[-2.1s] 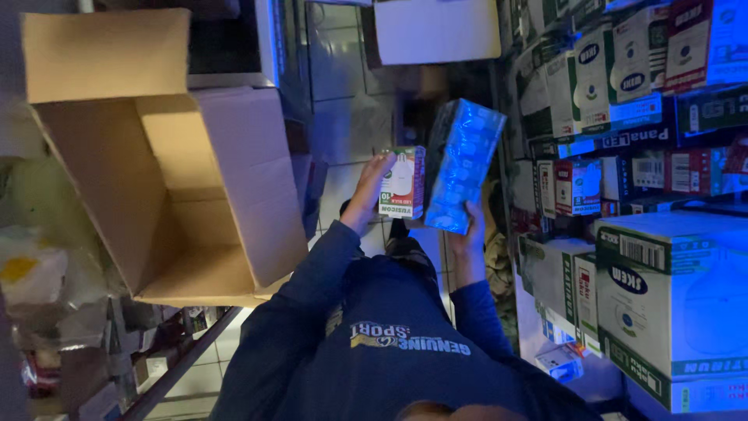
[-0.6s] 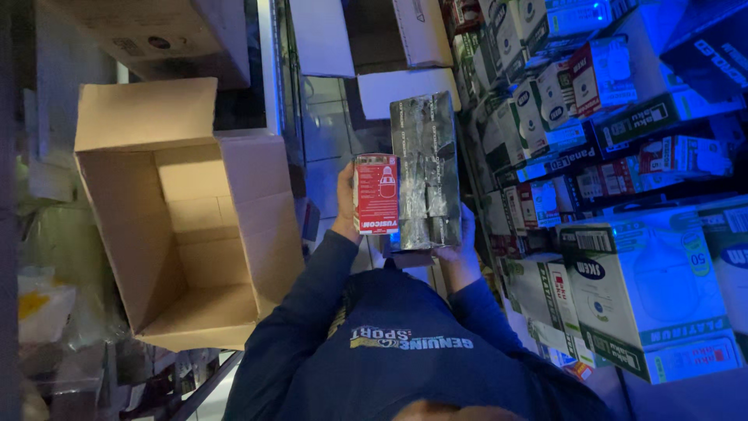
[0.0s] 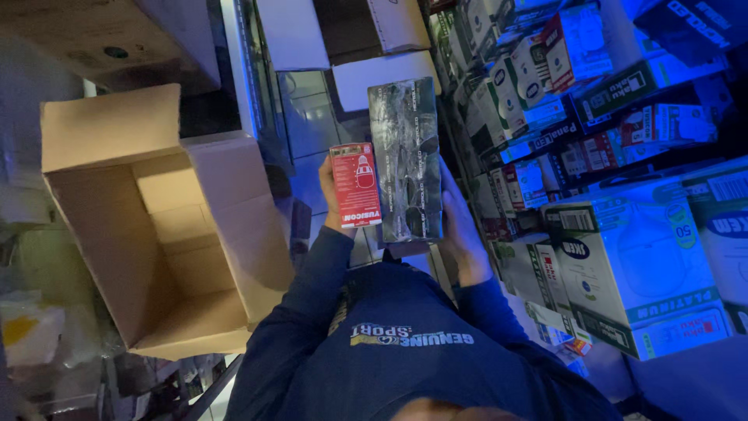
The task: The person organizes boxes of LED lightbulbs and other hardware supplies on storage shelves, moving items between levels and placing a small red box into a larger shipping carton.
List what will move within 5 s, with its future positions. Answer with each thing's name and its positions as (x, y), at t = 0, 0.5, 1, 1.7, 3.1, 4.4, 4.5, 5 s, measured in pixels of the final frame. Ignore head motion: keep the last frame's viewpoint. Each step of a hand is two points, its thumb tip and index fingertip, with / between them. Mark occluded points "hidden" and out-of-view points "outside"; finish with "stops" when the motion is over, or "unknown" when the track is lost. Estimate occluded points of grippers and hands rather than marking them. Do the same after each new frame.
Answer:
red and white Fusicom bulb box: (355, 185) (361, 203) (367, 211) (379, 215) (361, 184) (325, 203) (321, 212) (323, 231)
dark green shrink-wrapped bulb multipack: (406, 160) (416, 175) (420, 170) (436, 179) (460, 153) (384, 177) (380, 188) (379, 212)
left hand: (328, 155)/(348, 153) (328, 171)/(366, 164) (340, 177)/(377, 171) (352, 189)/(395, 179) (328, 147)/(386, 141) (330, 169)/(382, 172) (332, 180)/(383, 185) (332, 202)/(380, 209)
right hand: (442, 192)/(436, 159) (437, 223)/(430, 180) (445, 217)/(441, 177) (451, 237)/(445, 204) (516, 220)/(491, 187) (424, 282)/(427, 209) (423, 287)/(429, 217) (411, 329)/(418, 313)

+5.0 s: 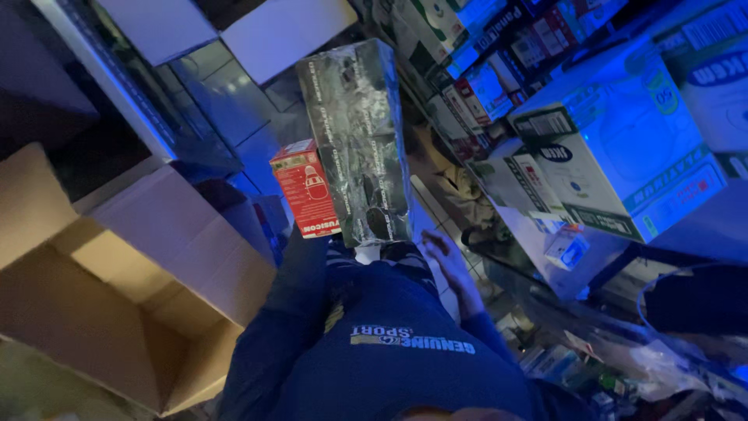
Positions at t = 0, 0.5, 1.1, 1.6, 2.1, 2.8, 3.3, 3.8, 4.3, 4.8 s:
red and white Fusicom bulb box: (306, 189) (360, 179) (398, 157) (351, 49) outside outside outside outside outside outside
dark green shrink-wrapped bulb multipack: (355, 145) (417, 133) (451, 95) outside outside outside outside outside outside outside
left hand: (303, 155)/(355, 142) (335, 143)/(384, 126) (355, 139)/(393, 108) (287, 18)/outside outside outside outside outside outside outside
right hand: (427, 247)/(427, 230) (487, 192)/(462, 131) (513, 144)/(477, 93) (485, 49)/outside outside outside outside outside outside outside

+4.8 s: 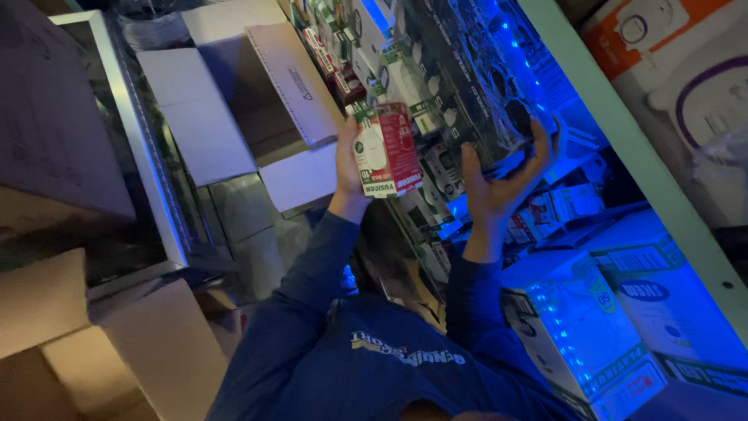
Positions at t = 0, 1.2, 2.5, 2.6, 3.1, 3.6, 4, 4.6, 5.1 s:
red and white Fusicom bulb box: (387, 150) (384, 190) (346, 346) (346, 348) (359, 357) (327, 365) (334, 360) (342, 355) (344, 362)
dark green shrink-wrapped bulb multipack: (470, 76) (487, 140) (369, 329) (371, 331) (391, 343) (383, 379) (387, 385) (396, 376) (402, 383)
left hand: (350, 118)/(379, 114) (339, 170)/(374, 155) (305, 323)/(334, 296) (305, 328)/(338, 300) (323, 340)/(358, 314) (298, 361)/(323, 331) (309, 355)/(328, 336) (315, 352)/(333, 338) (317, 357)/(333, 343)
right hand: (467, 146)/(539, 121) (479, 204)/(559, 192) outside/(484, 334) (405, 420)/(489, 342) outside/(499, 359) outside/(479, 380) outside/(473, 393) outside/(472, 411) outside

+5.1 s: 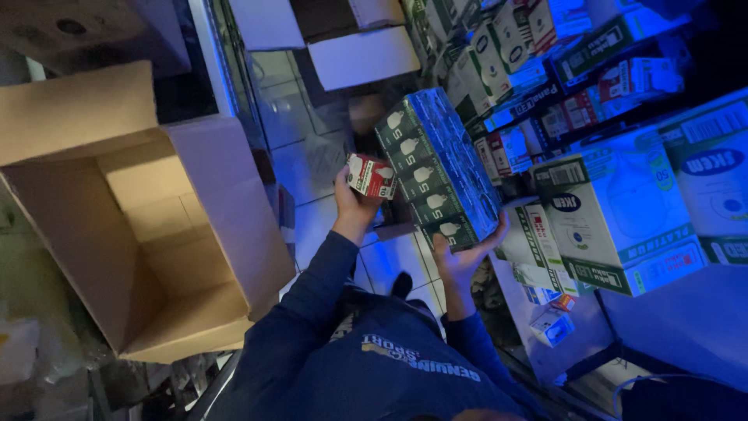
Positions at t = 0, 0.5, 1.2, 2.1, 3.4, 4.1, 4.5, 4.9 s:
red and white Fusicom bulb box: (372, 177) (400, 177) (408, 260) (446, 332) (479, 359) (530, 381) (553, 397) (576, 398)
dark green shrink-wrapped bulb multipack: (441, 170) (538, 236) (634, 420) outside (573, 412) outside outside outside
left hand: (347, 165)/(365, 157) (383, 163)/(407, 159) (413, 251)/(432, 240) (446, 317)/(456, 308) (465, 335)/(484, 336) (519, 350)/(538, 360) (549, 370)/(559, 377) (571, 374)/(571, 370)
right hand: (436, 233)/(506, 213) (495, 293)/(572, 260) (549, 393)/(591, 346) outside/(637, 391) (588, 397)/(578, 382) outside/(570, 400) outside/(607, 419) outside/(613, 416)

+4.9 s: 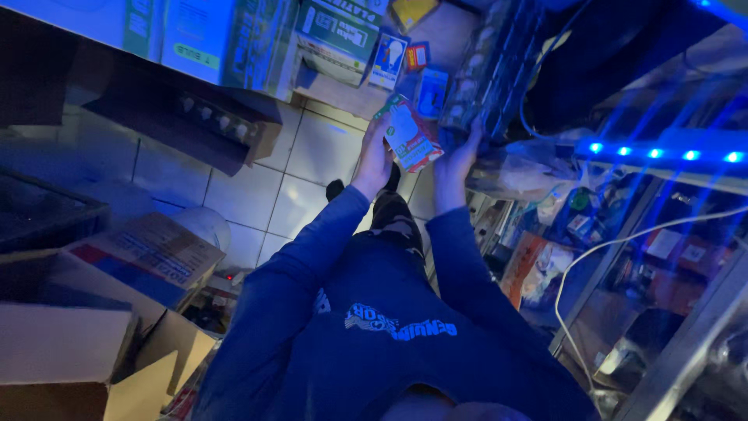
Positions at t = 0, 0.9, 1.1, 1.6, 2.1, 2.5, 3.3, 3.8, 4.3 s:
red and white Fusicom bulb box: (409, 133) (405, 143) (405, 144) (406, 150) (403, 144) (407, 130) (434, 106) (475, 66) (545, 6)
left hand: (384, 118)/(391, 111) (382, 126)/(391, 119) (382, 126)/(391, 119) (384, 132)/(393, 124) (382, 126)/(392, 118) (389, 116)/(389, 106) (429, 130)/(413, 90) (435, 114)/(427, 95) (468, 122)/(456, 86)
right hand: (479, 123)/(471, 110) (506, 126)/(487, 108) (504, 132)/(483, 114) (489, 139)/(463, 120) (495, 128)/(457, 109) (457, 136)/(431, 123) (416, 136)/(461, 119) (455, 102)/(511, 95) (523, 16)/outside

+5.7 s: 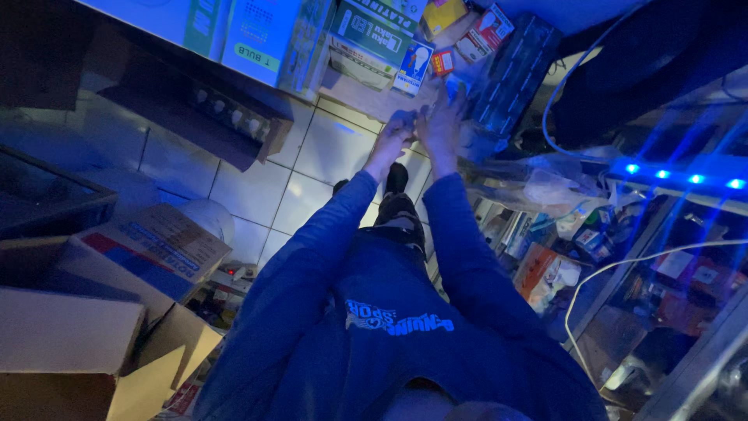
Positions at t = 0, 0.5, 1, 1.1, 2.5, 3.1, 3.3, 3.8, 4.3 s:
small blue and white bulb box: (456, 89) (453, 99) (446, 110) (448, 107) (557, 40) stops
small blue and white bulb box: (413, 67) (413, 67) (413, 67) (413, 67) (413, 67) (425, 64) (425, 78) (516, 89) (516, 80)
left hand: (409, 132)/(406, 124) (417, 131)/(406, 122) (440, 133)/(434, 105) (438, 128)/(432, 100) (404, 118)/(403, 94) (394, 120)/(390, 100) (396, 115)/(395, 96) (438, 138)/(437, 124) (404, 127)/(401, 114)
right hand: (423, 112)/(445, 83) (425, 116)/(444, 98) (423, 137)/(465, 120) (425, 144)/(473, 119) (426, 105)/(433, 82) (405, 91)/(414, 72) (411, 99)/(433, 82) (497, 110)/(526, 103) (429, 107)/(444, 84)

